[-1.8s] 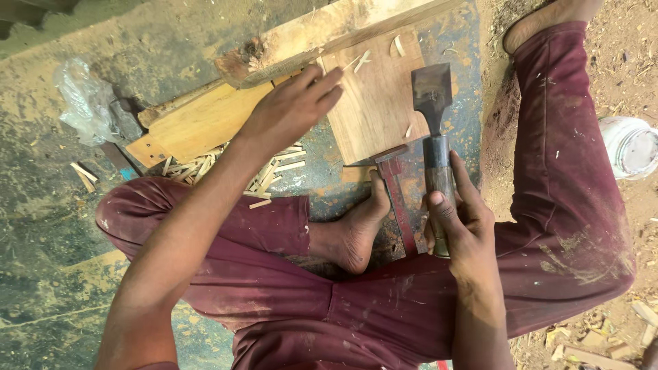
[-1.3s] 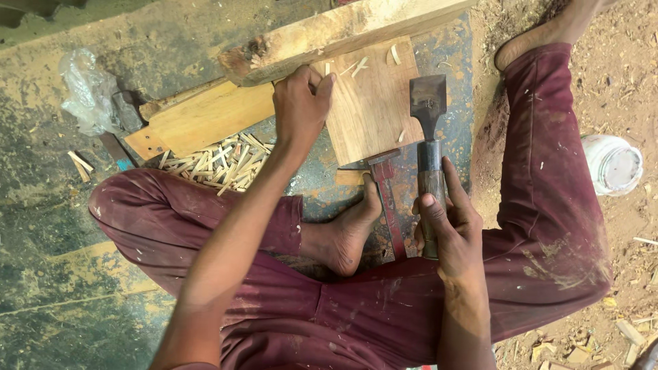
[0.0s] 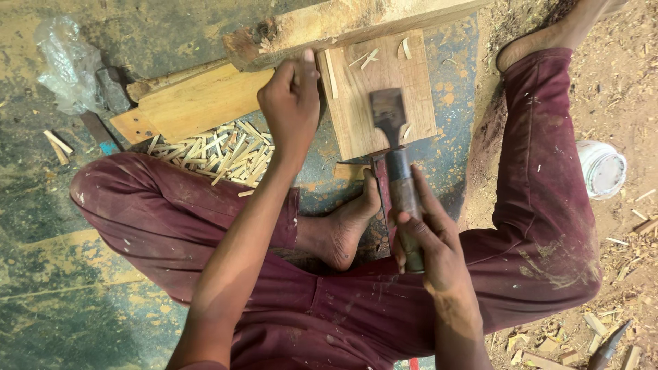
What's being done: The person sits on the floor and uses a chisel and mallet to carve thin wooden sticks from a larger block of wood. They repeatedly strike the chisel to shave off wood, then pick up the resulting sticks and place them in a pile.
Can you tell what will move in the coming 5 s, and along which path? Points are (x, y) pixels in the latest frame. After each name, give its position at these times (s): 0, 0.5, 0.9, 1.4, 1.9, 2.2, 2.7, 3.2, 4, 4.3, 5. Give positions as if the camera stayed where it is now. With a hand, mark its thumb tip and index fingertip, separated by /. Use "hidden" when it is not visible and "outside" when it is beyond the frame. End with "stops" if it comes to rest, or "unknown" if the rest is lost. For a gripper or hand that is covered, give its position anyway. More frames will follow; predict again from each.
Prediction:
wide chisel with wooden handle: (400, 177) (373, 172) (359, 134) (373, 175) (366, 159) (361, 130) (368, 176) (367, 161) (358, 140) (364, 136) (294, 262)
left hand: (311, 59)/(313, 82) (397, 146)/(372, 161) (386, 130)/(359, 135) (405, 185)/(373, 176) (397, 157)/(367, 161) (393, 116)/(362, 122) (402, 158)/(374, 167) (395, 152)/(368, 158) (378, 137)/(356, 129) (392, 130)/(365, 129) (321, 250)/(297, 253)
right hand: (403, 215)/(414, 169) (382, 193)/(382, 166) (363, 162)/(356, 159) (380, 201)/(369, 187) (377, 181)/(362, 178) (369, 147)/(359, 158) (375, 191)/(363, 175) (377, 176)/(360, 167) (360, 160)/(350, 160) (377, 169)/(372, 148) (346, 101)/(356, 93)

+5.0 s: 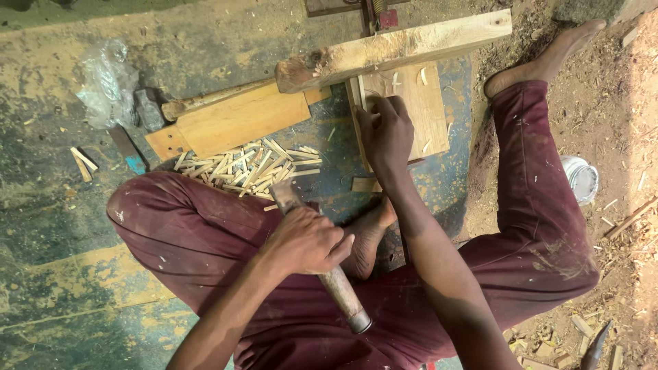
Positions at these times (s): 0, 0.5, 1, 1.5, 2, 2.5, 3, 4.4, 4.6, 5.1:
wide chisel with wooden handle: (322, 257) (332, 257) (330, 262) (330, 274) (325, 269) (339, 269) (336, 272) (338, 265) (340, 258) (400, 192)
thin wooden stick: (362, 92) (355, 105) (432, 87) (356, 102) (350, 163) (372, 107) (371, 98) (355, 92) (360, 96) (360, 96)
left hand: (348, 242)/(323, 249) (357, 242)/(333, 254) (356, 245)/(329, 255) (357, 260)/(332, 276) (346, 253)/(322, 271) (362, 250)/(341, 265) (359, 256)/(337, 264) (363, 251)/(340, 257) (366, 242)/(347, 250) (433, 177)/(408, 184)
right hand: (362, 112)/(370, 105) (366, 118)/(367, 114) (426, 98)/(428, 92) (360, 117)/(357, 106) (346, 159)/(333, 144) (367, 112)/(372, 101) (366, 100)/(373, 89) (359, 108)/(368, 105) (366, 118)/(375, 107) (424, 216)/(403, 202)

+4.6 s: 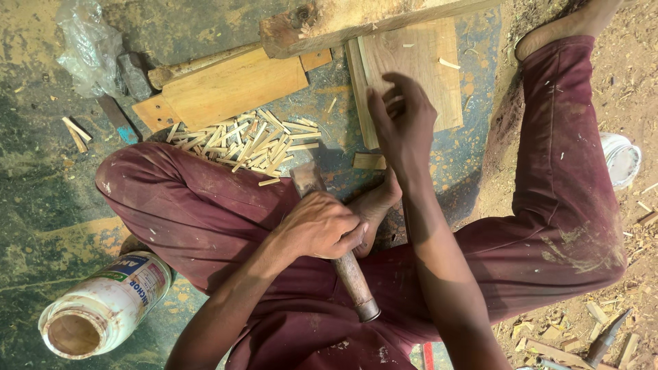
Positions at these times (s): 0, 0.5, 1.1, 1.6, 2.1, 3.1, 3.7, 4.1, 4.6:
wide chisel with wooden handle: (335, 243) (402, 179) (400, 137) (413, 152) (405, 144) (347, 268) (343, 267) (361, 230) (406, 166)
left hand: (364, 228)/(344, 234) (438, 165)/(412, 170) (426, 114)/(401, 129) (441, 125)/(414, 141) (439, 125)/(405, 137) (383, 256)/(358, 259) (376, 253)/(352, 258) (390, 212)/(366, 218) (434, 153)/(412, 158)
right hand: (371, 91)/(382, 79) (426, 207)/(405, 189) (422, 160)/(408, 145) (431, 195)/(431, 167) (414, 175)/(403, 167) (374, 92)/(382, 74) (374, 80)/(379, 78) (395, 146)/(394, 125) (407, 210)/(421, 176)

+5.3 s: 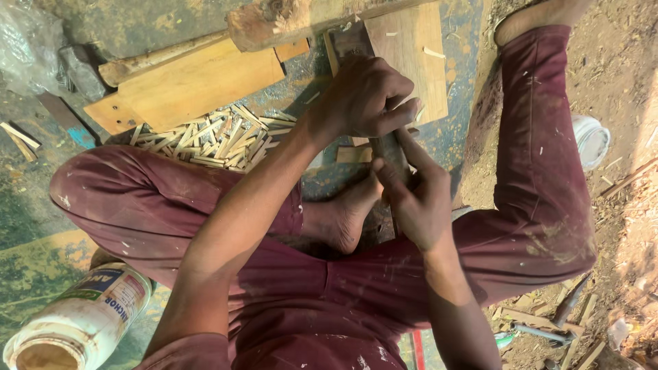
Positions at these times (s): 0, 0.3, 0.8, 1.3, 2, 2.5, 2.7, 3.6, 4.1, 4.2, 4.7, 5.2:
wide chisel with wooden handle: (378, 123) (390, 161) (386, 138) (382, 124) (388, 153) (382, 140) (383, 135) (405, 168) (384, 147) (378, 141) (372, 121) (312, 241)
left hand: (417, 112)/(382, 118) (427, 146)/(396, 149) (420, 126)/(383, 132) (423, 118)/(384, 118) (428, 131)/(389, 142) (421, 120)/(382, 129) (417, 113)/(385, 123) (402, 184)/(402, 159) (401, 131)/(378, 137) (398, 122)/(375, 128) (393, 108)/(371, 110) (333, 232)/(319, 231)
right hand: (377, 164)/(396, 128) (394, 197)/(403, 168) (388, 179)/(399, 148) (382, 163)/(394, 132) (394, 185)/(402, 158) (387, 179)/(398, 148) (383, 175)/(395, 145) (420, 192)/(418, 160) (383, 183)/(395, 147) (382, 179)/(393, 140) (373, 160)/(387, 119) (354, 99)/(359, 83)

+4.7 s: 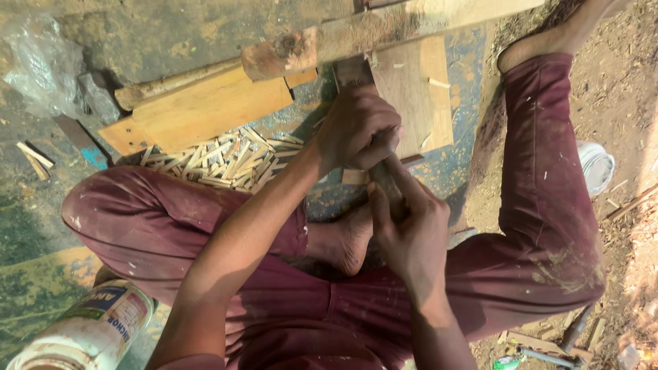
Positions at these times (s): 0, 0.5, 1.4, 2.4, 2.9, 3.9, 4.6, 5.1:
wide chisel with wooden handle: (375, 149) (312, 263) (294, 271) (241, 274) (183, 268) (188, 262) stops
thin wooden stick: (348, 71) (348, 71) (250, 185) hidden hidden hidden hidden hidden
yellow wooden board with notched ends: (211, 108) (211, 108) (211, 108) (211, 108) (211, 108) (211, 108) (194, 84) (194, 62)
left hand: (396, 136)/(374, 137) (333, 254)/(318, 253) (302, 260)/(292, 256) (266, 272)/(251, 272) (208, 255)/(195, 268) (209, 246)/(198, 258) stops
right hand: (375, 186)/(390, 148) (358, 127)/(363, 111) (236, 215)/(238, 204) (262, 155)/(255, 146) (255, 194)/(254, 186) (241, 192)/(242, 181) (197, 108)/(225, 104) (197, 168)/(196, 160)

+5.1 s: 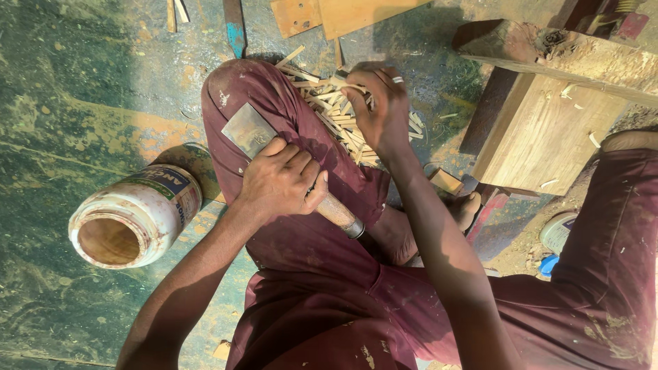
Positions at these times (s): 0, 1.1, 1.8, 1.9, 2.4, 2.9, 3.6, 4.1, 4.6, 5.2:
wide chisel with wooden handle: (293, 175) (300, 172) (306, 161) (311, 159) (314, 151) (488, 216) (537, 209) (528, 193) (529, 173) (546, 207)
thin wooden stick: (344, 82) (542, 116) (553, 97) (552, 95) stops
left hand: (324, 172)/(302, 176) (329, 168)/(310, 174) (327, 154)/(310, 163) (330, 152)/(314, 161) (334, 144)/(320, 149) (516, 215)/(495, 209) (585, 200)/(553, 202) (558, 192)/(527, 188) (555, 187)/(524, 175) (585, 205)/(547, 202)
right hand: (344, 92)/(350, 83) (529, 127)/(542, 114) (539, 107)/(552, 103) (538, 106)/(551, 100) (539, 96)/(557, 90) (519, 267)/(495, 234) (543, 258)/(542, 231) (531, 227)/(536, 208) (525, 220)/(534, 199) (561, 244)/(558, 220)

